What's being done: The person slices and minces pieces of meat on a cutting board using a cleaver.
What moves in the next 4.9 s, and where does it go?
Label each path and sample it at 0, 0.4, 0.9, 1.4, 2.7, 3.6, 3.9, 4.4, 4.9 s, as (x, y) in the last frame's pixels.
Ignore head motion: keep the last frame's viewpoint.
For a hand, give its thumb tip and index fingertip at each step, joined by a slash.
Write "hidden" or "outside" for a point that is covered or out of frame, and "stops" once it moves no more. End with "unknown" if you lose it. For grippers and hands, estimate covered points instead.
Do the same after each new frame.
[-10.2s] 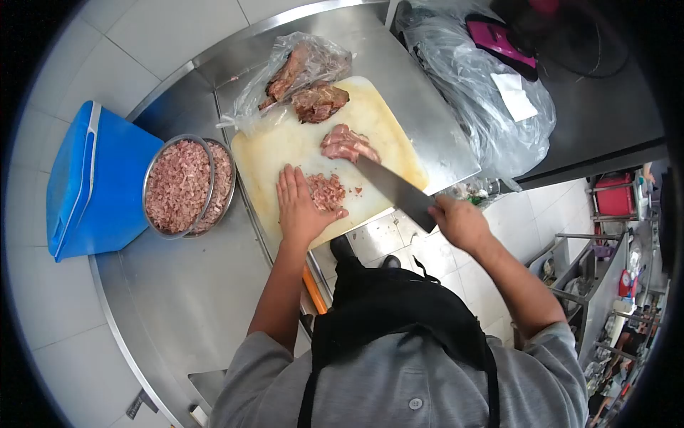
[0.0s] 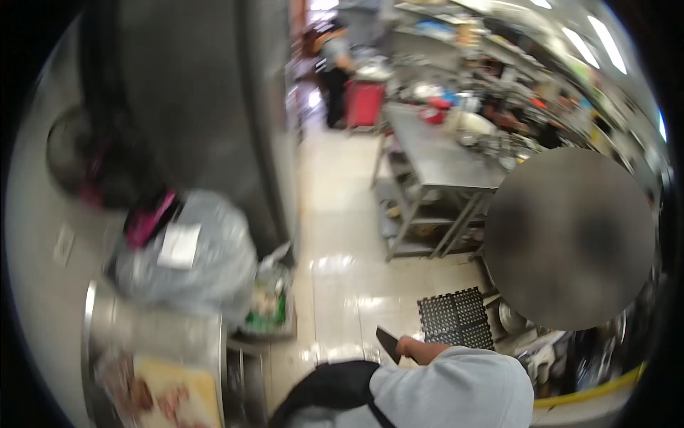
steel cleaver: (389, 343) (374, 342) (354, 340) (330, 336) (188, 426) outside outside (186, 427) outside
small pink meat slice: hidden hidden hidden (172, 415) outside outside stops
long pink meat slice: hidden (173, 409) (172, 405) (171, 401) (179, 424) stops
left hand: (195, 419)/(182, 418) (196, 425)/(183, 423) (168, 407)/(155, 399) (184, 422)/(175, 417) outside stops
right hand: (399, 354)/(399, 355) (399, 347)/(401, 344) (376, 337)/(380, 333) (350, 342)/(354, 335) (195, 407)/(193, 399) (194, 415)/(194, 413) (199, 411)/(200, 409) (197, 410)/(196, 407) (193, 409)/(191, 408)

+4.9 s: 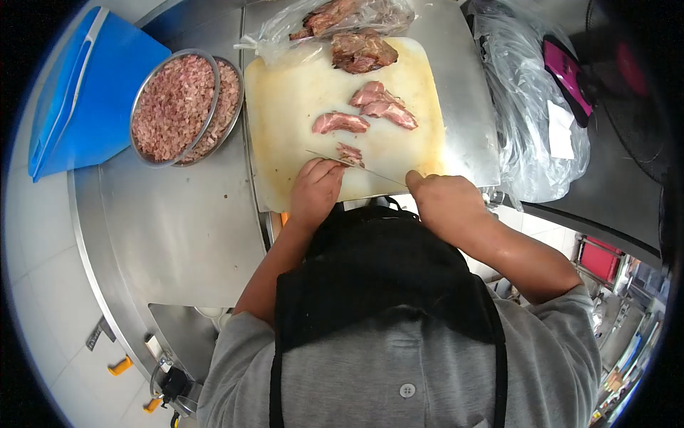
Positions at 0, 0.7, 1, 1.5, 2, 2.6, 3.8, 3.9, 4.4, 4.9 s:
steel cleaver: (358, 168) (362, 163) (347, 159) (359, 162) (346, 176) (386, 165) (340, 158) (352, 168) (335, 160) (343, 192)
small pink meat slice: (348, 156) (350, 154) (350, 154) (351, 154) (360, 144) stops
long pink meat slice: (340, 122) (340, 122) (340, 122) (340, 122) (340, 122) (351, 167) (344, 161) (343, 160) (344, 158) (366, 162)
left hand: (340, 172)/(342, 167) (344, 169)/(347, 164) (344, 169)/(348, 161) (346, 169)/(345, 165) (307, 119)/(305, 108) (342, 174)/(347, 167) (338, 174)/(338, 170) (334, 173)/(335, 169) (333, 177)/(334, 173) (384, 103)/(384, 89)
right hand: (428, 198)/(424, 189) (420, 193)/(427, 187) (411, 188)/(409, 183) (424, 192)/(422, 187) (415, 200)/(409, 195) (421, 196)/(428, 191) (406, 190)/(404, 185) (414, 200)/(412, 195) (391, 194)/(389, 189) (390, 211)/(383, 206)

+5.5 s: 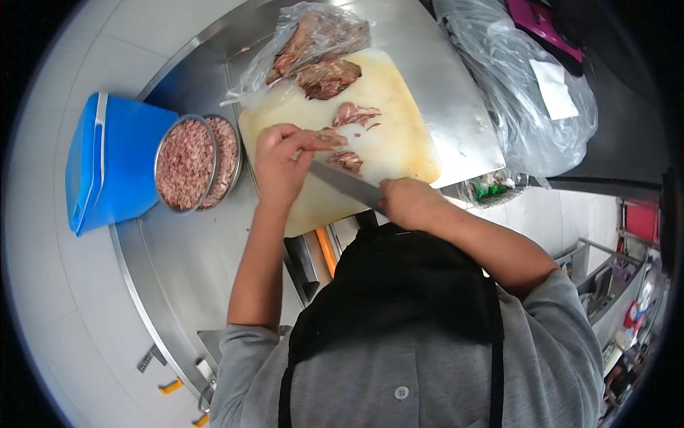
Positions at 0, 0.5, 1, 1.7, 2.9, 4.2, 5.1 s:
steel cleaver: (346, 184) (350, 165) (342, 173) (326, 170) (326, 184) (333, 201) (348, 168)
long pink meat slice: (342, 167) (347, 150) stops
tapered pink meat slice: (321, 139) (331, 181) (338, 185) (335, 188) (332, 190) (331, 180) (341, 150)
wide pink meat slice: (354, 113) (354, 113) (354, 113) (354, 113) (354, 113) (354, 113) (337, 182)
left hand: (308, 151)/(310, 136) (334, 192)/(308, 159) (340, 197)/(331, 184) (332, 196)/(330, 189) (328, 197)/(326, 191) (304, 141)/(303, 131) (325, 195)/(327, 180)
right hand: (388, 203)/(388, 198) (391, 186)/(403, 181) (387, 194)/(398, 190) (385, 187)/(383, 181) (387, 196)/(387, 190) (385, 210)/(384, 204) (391, 190)/(400, 185)

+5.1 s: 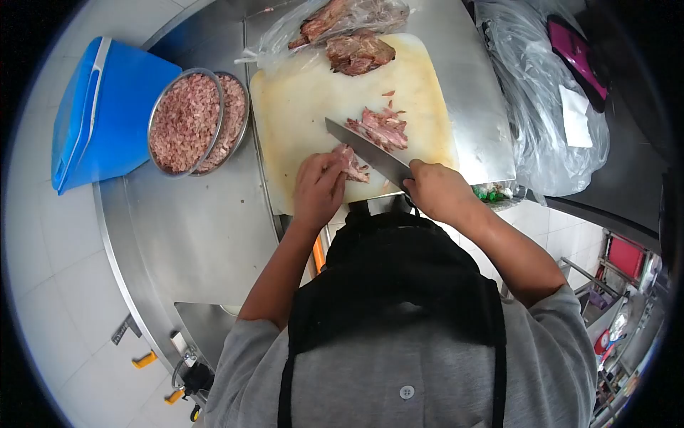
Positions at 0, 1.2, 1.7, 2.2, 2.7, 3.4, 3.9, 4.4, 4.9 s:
steel cleaver: (369, 152) (353, 163) (349, 156) (346, 151) (353, 157) (342, 166) (333, 166) (338, 176) (383, 121)
wide pink meat slice: (351, 164) (351, 164) (349, 168) (352, 170) (348, 169) (349, 171) (345, 176) (340, 175) (348, 171)
left hand: (338, 176)/(344, 161) (340, 172)/(339, 164) (333, 169)/(333, 163) (341, 165)/(341, 160) (332, 164)/(333, 158) (337, 175)/(338, 171) (330, 177)/(332, 172) (318, 181)/(316, 178) (341, 184)/(330, 140)
right hand: (411, 183)/(419, 179) (411, 192)/(407, 183) (410, 185)/(409, 177) (408, 183)/(407, 178) (417, 185)/(416, 177) (398, 193)/(396, 185) (395, 185)/(392, 180) (383, 198)/(383, 192) (417, 162)/(431, 158)

